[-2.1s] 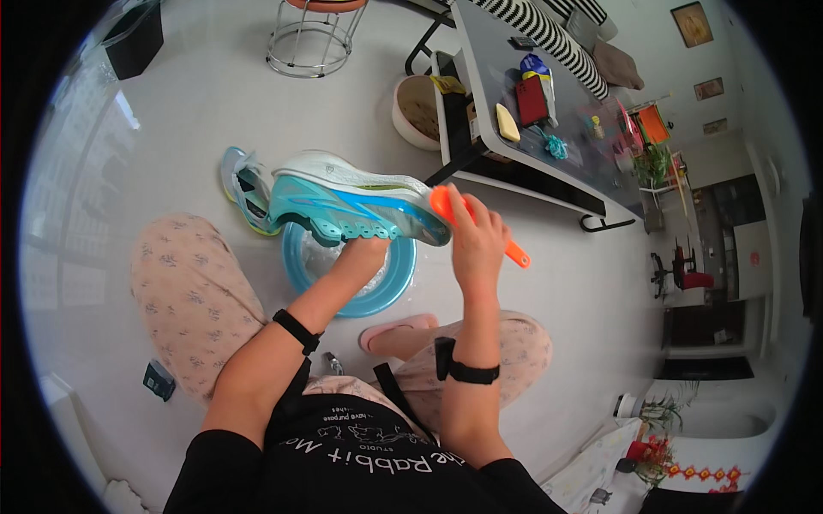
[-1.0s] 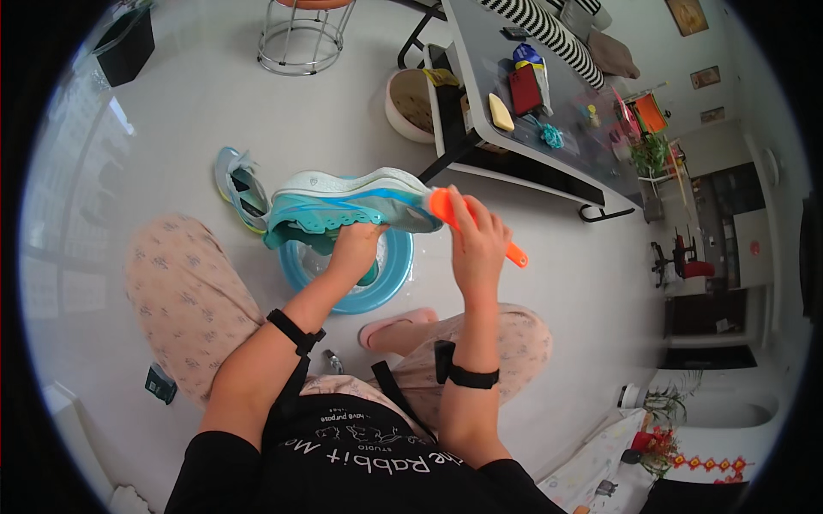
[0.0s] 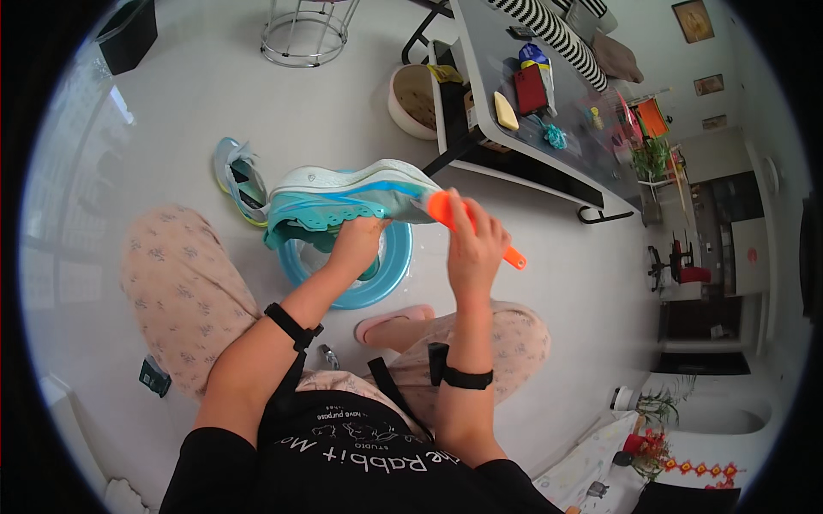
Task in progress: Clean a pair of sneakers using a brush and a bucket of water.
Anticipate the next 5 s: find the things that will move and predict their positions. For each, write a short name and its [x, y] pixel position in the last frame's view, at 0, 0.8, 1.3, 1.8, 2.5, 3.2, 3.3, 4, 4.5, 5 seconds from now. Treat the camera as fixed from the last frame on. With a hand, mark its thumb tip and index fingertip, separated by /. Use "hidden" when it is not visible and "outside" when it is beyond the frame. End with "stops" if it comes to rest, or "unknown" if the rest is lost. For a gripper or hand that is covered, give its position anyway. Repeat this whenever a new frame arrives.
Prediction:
turquoise sneaker: [352, 202] [356, 197] [355, 200] [359, 203] [359, 204] [382, 203] [382, 201] [379, 204] [373, 209] [367, 213]
orange scrub brush: [471, 226] [482, 228] [464, 221] [458, 229] [441, 219] [445, 202] [432, 221] [424, 215] [424, 222] [428, 212]
left hand: [386, 215]/[390, 213] [388, 222]/[389, 225] [389, 213]/[383, 223] [389, 213]/[381, 224] [383, 207]/[384, 213] [381, 202]/[387, 197] [374, 200]/[380, 197] [372, 198]/[380, 194] [366, 199]/[376, 195] [361, 198]/[373, 199]
right hand: [460, 226]/[455, 196] [469, 225]/[473, 193] [453, 222]/[458, 188] [446, 228]/[468, 199] [433, 226]/[459, 198] [433, 210]/[467, 182] [419, 226]/[448, 200] [413, 226]/[442, 196] [411, 227]/[439, 203] [411, 211]/[440, 180]

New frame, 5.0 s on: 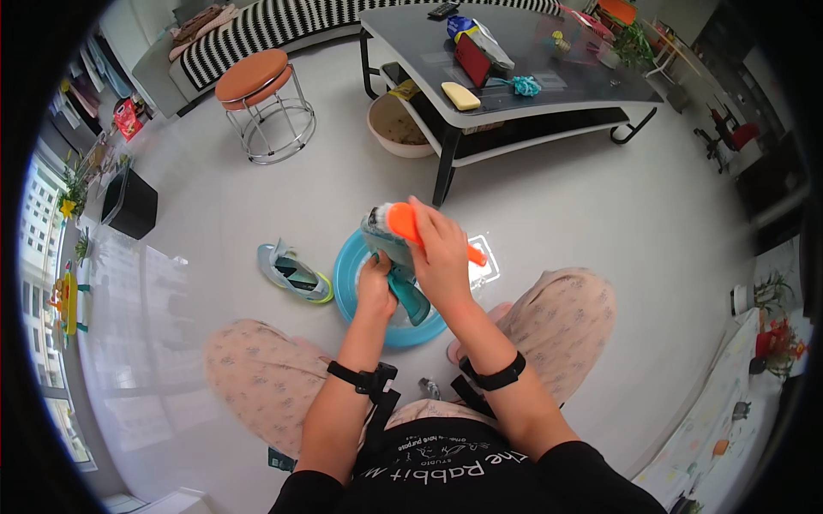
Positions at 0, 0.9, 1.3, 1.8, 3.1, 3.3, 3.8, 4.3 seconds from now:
turquoise sneaker: [395, 254] [388, 250] [387, 249] [385, 249] [400, 249] [401, 250] [388, 258] [378, 262]
orange scrub brush: [430, 233] [441, 251] [439, 251] [444, 264] [448, 255] [444, 269] [458, 251] [449, 262]
left hand: [381, 245]/[394, 239] [377, 243]/[387, 235] [376, 244]/[384, 234] [367, 240]/[380, 231] [382, 239]/[402, 235] [395, 247]/[403, 236] [417, 260]/[425, 249] [422, 267]/[422, 269]
right hand: [417, 239]/[422, 201] [427, 256]/[431, 219] [425, 258]/[430, 221] [432, 267]/[434, 232] [436, 257]/[429, 226] [433, 266]/[424, 235] [449, 249]/[436, 216] [439, 257]/[426, 227]

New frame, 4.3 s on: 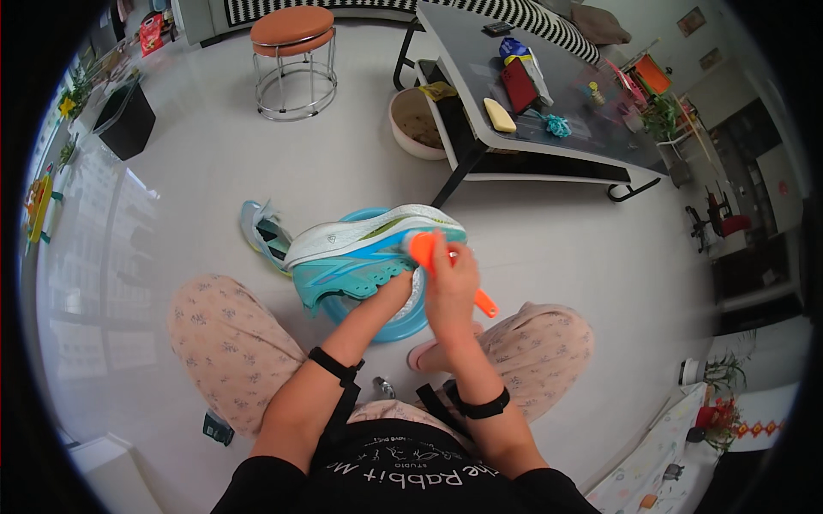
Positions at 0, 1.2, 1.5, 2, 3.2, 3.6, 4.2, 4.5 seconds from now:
orange scrub brush: [449, 271] [488, 271] [477, 264] [491, 253] [467, 232] [462, 228] [475, 232] [485, 234]
left hand: [413, 268]/[411, 270] [412, 272]/[404, 263] [412, 274]/[409, 249] [421, 273]/[419, 259] [405, 254]/[409, 231] [441, 267]/[434, 240] [441, 260]/[438, 232] [429, 265]/[427, 242]
right hand: [439, 264]/[437, 230] [473, 270]/[474, 232] [455, 264]/[447, 227] [476, 250]/[466, 215] [444, 232]/[424, 203] [430, 236]/[407, 214] [444, 237]/[422, 212] [452, 237]/[434, 210]

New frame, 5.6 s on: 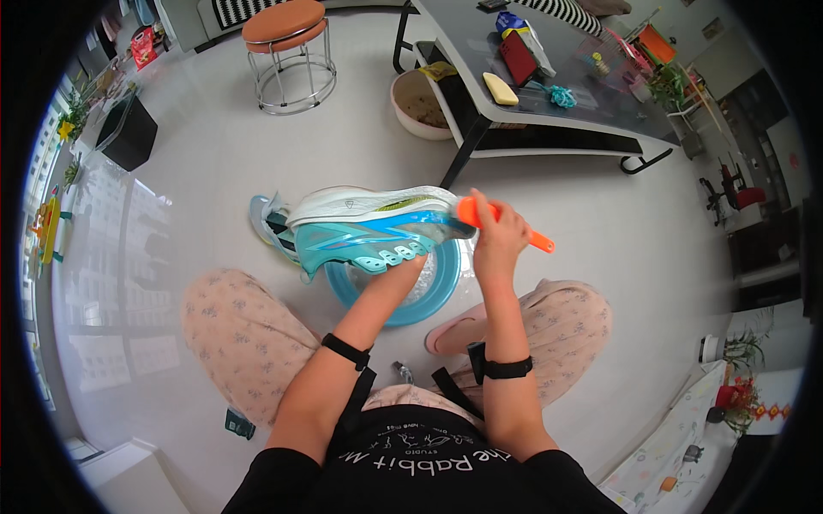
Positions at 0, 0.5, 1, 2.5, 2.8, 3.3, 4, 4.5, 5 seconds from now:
turquoise sneaker: [375, 227] [372, 224] [374, 226] [374, 226] [378, 225] [384, 223] [409, 214] stops
orange scrub brush: [502, 225] [495, 225] [467, 237] [485, 237] [489, 235] [486, 239] [454, 235] [448, 252] [452, 261]
left hand: [416, 249]/[421, 241] [404, 249]/[411, 241] [421, 240]/[420, 225] [414, 243]/[422, 228] [412, 245]/[420, 238] [415, 241]/[417, 236] [408, 236]/[415, 208] [408, 242]/[419, 221] [405, 243]/[416, 211]
right hand: [489, 227]/[474, 191] [480, 230]/[465, 193] [449, 246]/[424, 213] [463, 242]/[446, 208] [465, 240]/[449, 207] [470, 236]/[464, 201] [439, 233]/[437, 192] [433, 251]/[425, 216] [439, 256]/[436, 218]

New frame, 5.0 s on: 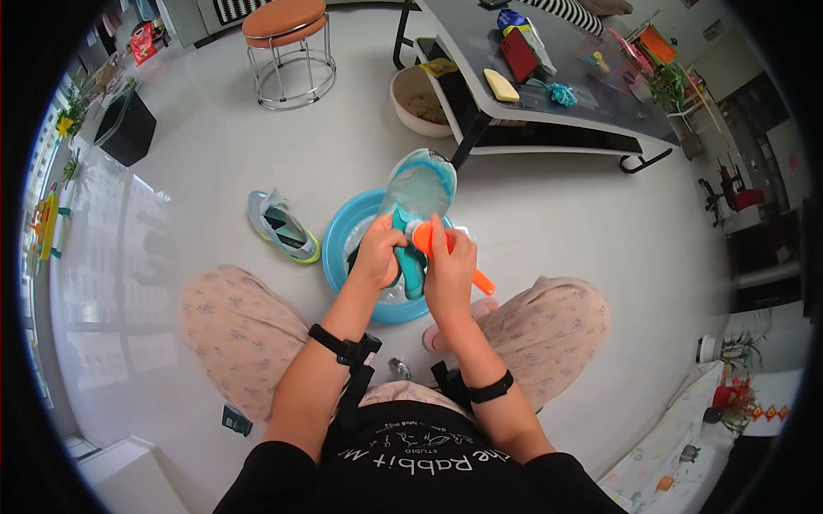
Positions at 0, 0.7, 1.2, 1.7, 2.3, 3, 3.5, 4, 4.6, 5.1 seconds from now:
turquoise sneaker: [411, 215] [400, 221] [376, 211] [384, 203] [392, 223] [384, 242] [372, 246] stops
orange scrub brush: [450, 257] [444, 254] [434, 298] [442, 283] [449, 231] [445, 232] [445, 256] [431, 252] [417, 261] [415, 260]
left hand: [403, 239]/[414, 208] [379, 216]/[389, 199] [350, 193]/[374, 181] [373, 196]/[395, 189] [420, 220]/[423, 207] [408, 228]/[413, 229] [398, 229]/[400, 224] [389, 227]/[393, 226] [387, 231]/[390, 224] [383, 232]/[386, 222]
right hand: [437, 252]/[434, 215] [431, 254]/[418, 216] [430, 302]/[421, 260] [442, 278]/[427, 248] [458, 213]/[445, 188] [432, 230]/[453, 195] [425, 246]/[434, 215] [422, 249]/[417, 217] [403, 261]/[398, 227] [401, 258]/[399, 225]

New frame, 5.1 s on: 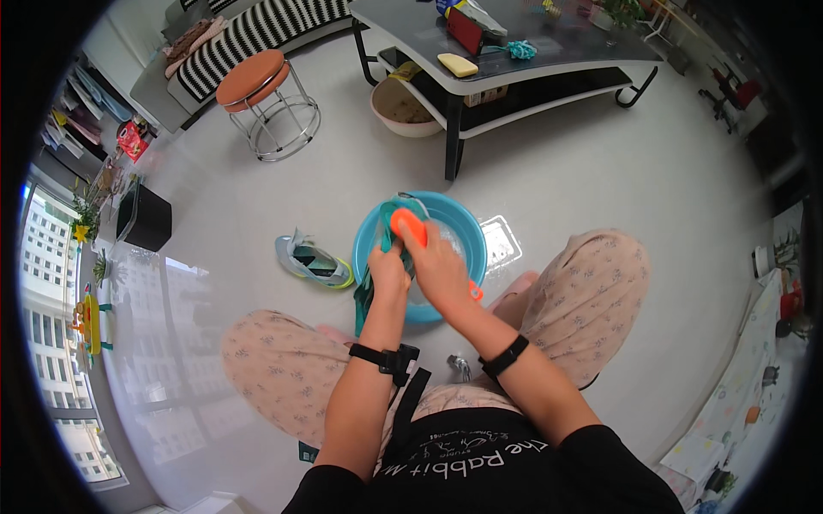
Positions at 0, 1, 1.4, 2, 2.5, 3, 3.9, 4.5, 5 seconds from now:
turquoise sneaker: [391, 252] [393, 251] [393, 249] [387, 257] [386, 261] [389, 260] [411, 235] stops
orange scrub brush: [432, 252] [428, 257] [428, 257] [438, 225] [439, 243] [441, 256] [464, 234] [425, 252] [403, 273]
left hand: [399, 237]/[400, 227] [392, 235]/[393, 229] [392, 232]/[393, 226] [417, 231]/[422, 230] [417, 243]/[422, 239] [416, 240]/[416, 238] [404, 227]/[409, 221] [361, 217]/[407, 210] [381, 219]/[418, 218]
right hand: [420, 255]/[406, 223] [417, 266]/[415, 236] [417, 264]/[415, 233] [422, 234]/[407, 202] [426, 248]/[409, 214] [436, 262]/[415, 230] [442, 228]/[452, 216] [414, 263]/[418, 231] [397, 294]/[397, 246]

